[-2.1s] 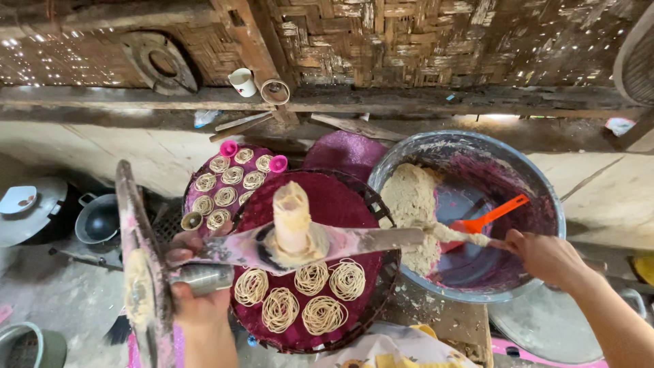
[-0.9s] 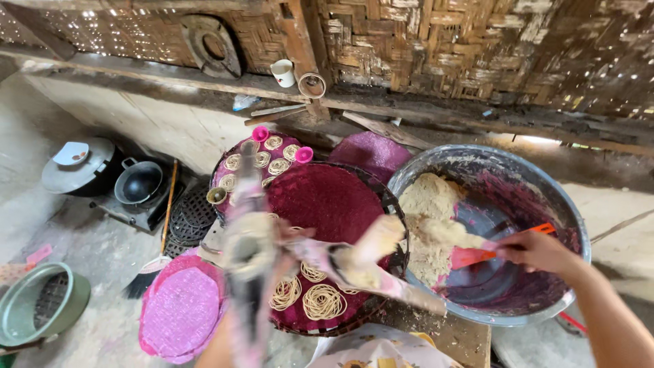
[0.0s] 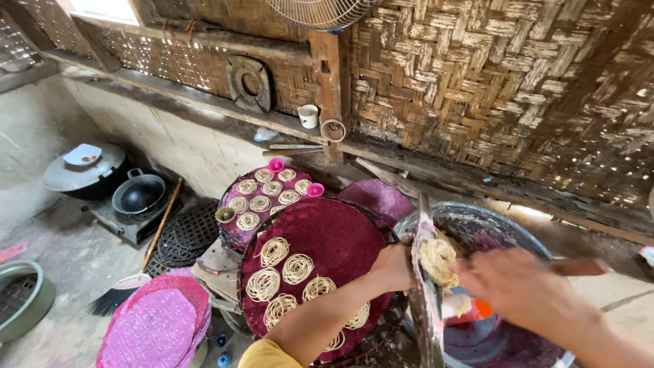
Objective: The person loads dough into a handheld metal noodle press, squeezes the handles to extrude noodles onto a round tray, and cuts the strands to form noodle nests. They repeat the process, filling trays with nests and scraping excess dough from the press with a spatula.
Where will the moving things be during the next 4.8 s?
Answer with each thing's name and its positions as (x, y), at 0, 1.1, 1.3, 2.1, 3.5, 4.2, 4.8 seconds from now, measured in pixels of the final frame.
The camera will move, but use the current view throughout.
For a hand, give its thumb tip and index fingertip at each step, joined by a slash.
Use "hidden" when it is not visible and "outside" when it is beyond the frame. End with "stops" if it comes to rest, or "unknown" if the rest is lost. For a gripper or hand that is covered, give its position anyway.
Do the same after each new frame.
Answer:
metal press barrel with wooden handles: (429, 271) (409, 254) (409, 258) (426, 286) (415, 264) (415, 262) (336, 228)
wooden press plunger: (441, 307) (432, 313) (431, 313) (436, 330) (437, 338) (441, 329) (411, 310)
dough-covered wooden spatula: (511, 268) (503, 274) (519, 281) (515, 277) (482, 321) (502, 292) (503, 294)
left hand: (423, 276)/(419, 258) (411, 252)/(405, 239) (408, 259)/(403, 245) (420, 297)/(415, 279) (419, 265)/(413, 251) (425, 263)/(430, 250) (363, 255)/(369, 230)
right hand: (491, 281)/(468, 262) (526, 287)/(530, 268) (548, 299)/(544, 280) (474, 294)/(467, 277) (482, 325)/(496, 314) (512, 314)/(520, 304) (509, 311)/(521, 296)

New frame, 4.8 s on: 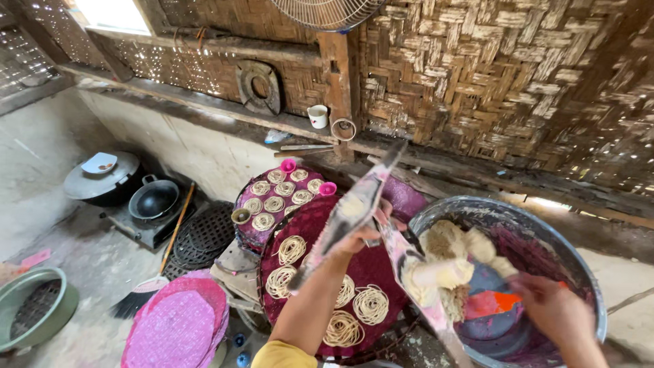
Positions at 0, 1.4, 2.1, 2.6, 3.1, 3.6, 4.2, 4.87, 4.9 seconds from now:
metal press barrel with wooden handles: (353, 210) (367, 295) outside (302, 322) (395, 320) (398, 320) (395, 310) (399, 304) (399, 301)
wooden press plunger: (421, 278) (383, 285) outside (307, 321) (430, 301) (418, 304) (413, 303) (418, 299) (419, 296)
dough-covered wooden spatula: (508, 271) (457, 315) stops
round woven tray with maroon mat: (342, 276) (342, 276) (362, 291) (368, 284) stops
left hand: (377, 232)/(382, 211) (366, 316)/(359, 297) (232, 333)/(200, 315) (321, 323)/(321, 298) (337, 243)/(359, 197) (329, 228)/(356, 217) (318, 225)/(347, 213) (340, 221)/(369, 215) (339, 218)/(369, 211)
right hand: (513, 285)/(524, 272) (385, 328)/(388, 273) (434, 306)/(432, 301) (438, 357)/(427, 352) (451, 345)/(428, 344) (470, 351)/(452, 341) outside/(467, 348) (476, 363)/(469, 352) (476, 359)/(469, 347)

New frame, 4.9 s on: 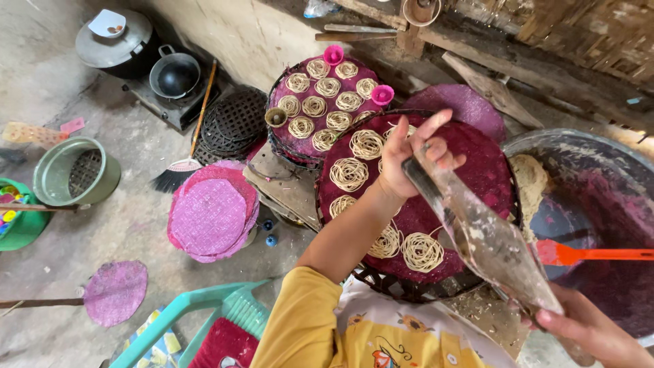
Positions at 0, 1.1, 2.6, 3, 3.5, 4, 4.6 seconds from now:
metal press barrel with wooden handles: (458, 235) (443, 200) (487, 235) (492, 237) (485, 240) (501, 220) (599, 216)
wooden press plunger: (488, 235) (470, 195) (507, 231) (509, 233) (498, 238) (517, 216) (636, 214)
left hand: (401, 115)/(450, 109) (352, 81)/(393, 63) (411, 101)/(453, 98) (409, 97)/(449, 97) (402, 105)/(440, 107) (425, 88)/(482, 84) (416, 197)/(419, 138)
right hand: (539, 314)/(524, 293) (518, 250)/(512, 243) (561, 276)/(549, 292) (562, 286)/(553, 301) (541, 285)/(528, 283) (556, 271)/(539, 270) (617, 307)/(589, 280)

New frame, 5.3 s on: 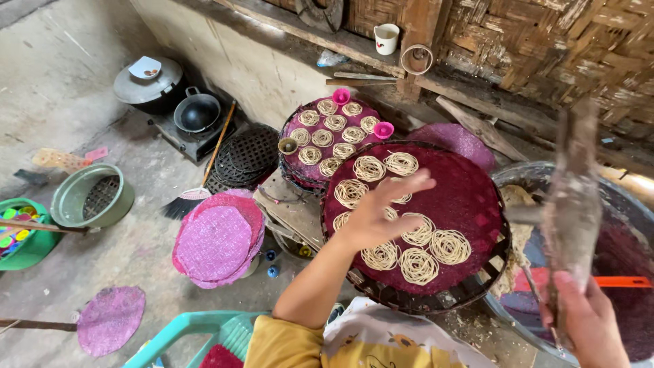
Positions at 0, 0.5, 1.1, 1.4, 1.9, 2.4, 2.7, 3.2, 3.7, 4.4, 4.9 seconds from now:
metal press barrel with wooden handles: (552, 218) (306, 231) (279, 257) (294, 255) (397, 215) (509, 242) (431, 208) (340, 184) (309, 201) (381, 220) (493, 234)
wooden press plunger: (575, 215) (295, 231) (254, 255) (272, 255) (411, 214) (601, 244) (635, 314) (532, 216) (455, 243) (494, 278) (519, 300)
dough-covered wooden spatula: (529, 281) (529, 281) (529, 281) (529, 281) (529, 281) (529, 281) (529, 281) (529, 281) (543, 289) (545, 279) (641, 289)
left hand: (421, 224)/(428, 176) (293, 203)/(310, 186) (301, 247)/(292, 236) (286, 228)/(312, 222) (404, 233)/(400, 201) (473, 244)/(482, 232) (430, 219)/(437, 205) (382, 200)/(385, 167) (349, 223)/(350, 191) (425, 247)/(426, 217) (515, 260)/(521, 232)
right hand: (563, 275)/(554, 281) (524, 217)/(530, 219) (470, 289)/(458, 294) (488, 265)/(481, 269) (533, 268)/(530, 254) (534, 238)/(565, 221) (552, 253)/(595, 242) (584, 250)/(611, 233) (563, 307)/(556, 289) (576, 287)/(561, 273) outside

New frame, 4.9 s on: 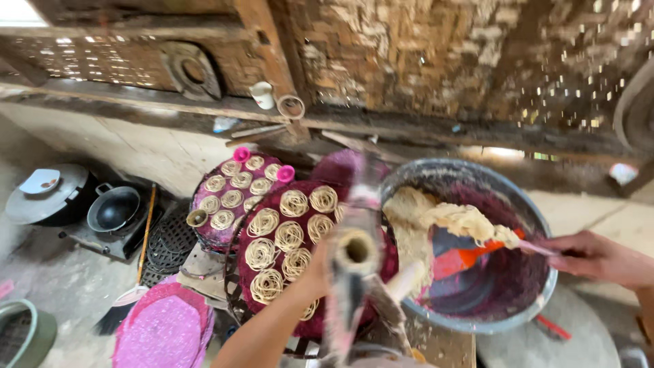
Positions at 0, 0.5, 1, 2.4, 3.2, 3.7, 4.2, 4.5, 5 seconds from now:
metal press barrel with wooden handles: (356, 250) (417, 241) (384, 221) (402, 239) (387, 225) (404, 229) (404, 229) (386, 214) (340, 209)
wooden press plunger: (390, 302) (428, 280) (411, 274) (416, 291) (420, 275) (424, 281) (423, 278) (415, 292) (391, 285)
dough-covered wooden spatula: (516, 242) (506, 205) (509, 197) (497, 217) (479, 220) (464, 234) (451, 229) (443, 275) (465, 243)
left hand: (376, 267)/(378, 240) (416, 251)/(417, 230) (400, 228)/(394, 204) (408, 244)/(406, 216) (403, 222)/(404, 203) (412, 231)/(408, 204) (408, 236)/(401, 208) (390, 210)/(394, 199) (344, 243)/(366, 225)
right hand: (543, 264)/(527, 247) (546, 209)/(517, 174) (508, 218)/(485, 189) (525, 217)/(520, 194) (503, 241)/(502, 231) (494, 254)/(503, 247) (472, 246)/(482, 235) (466, 287)/(467, 271) (485, 257)/(482, 245)

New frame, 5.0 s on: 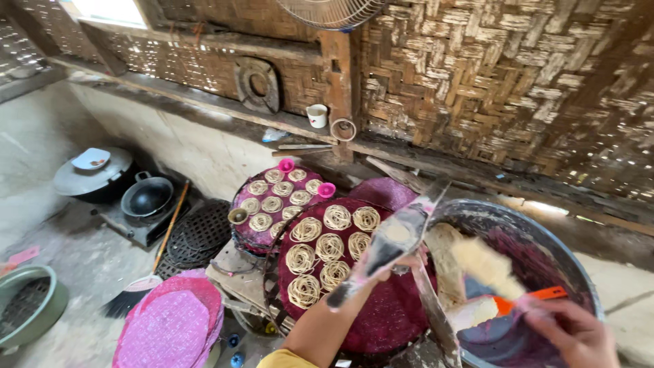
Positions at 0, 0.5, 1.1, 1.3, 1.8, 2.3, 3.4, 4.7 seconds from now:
metal press barrel with wooden handles: (395, 237) (325, 207) (351, 284) (361, 278) (372, 282) (375, 290) (388, 269) (415, 255)
wooden press plunger: (441, 322) (428, 294) (449, 276) (426, 269) (385, 269) (429, 273) (408, 256) (433, 243)
dough-covered wooden spatula: (514, 293) (467, 302) hidden hidden hidden hidden hidden hidden
left hand: (397, 271)/(419, 257) (358, 233)/(356, 216) (357, 304)/(371, 271) (359, 296)/(361, 272) (371, 296)/(367, 278) (300, 226)/(354, 156) (308, 184)/(322, 194) (348, 168)/(370, 165)
right hand: (534, 313)/(530, 300) (452, 295)/(455, 280) (454, 298)/(459, 248) (419, 309)/(440, 238) (385, 321)/(393, 258) (453, 320)/(405, 300) (461, 310)/(444, 302) (473, 279)/(457, 291)

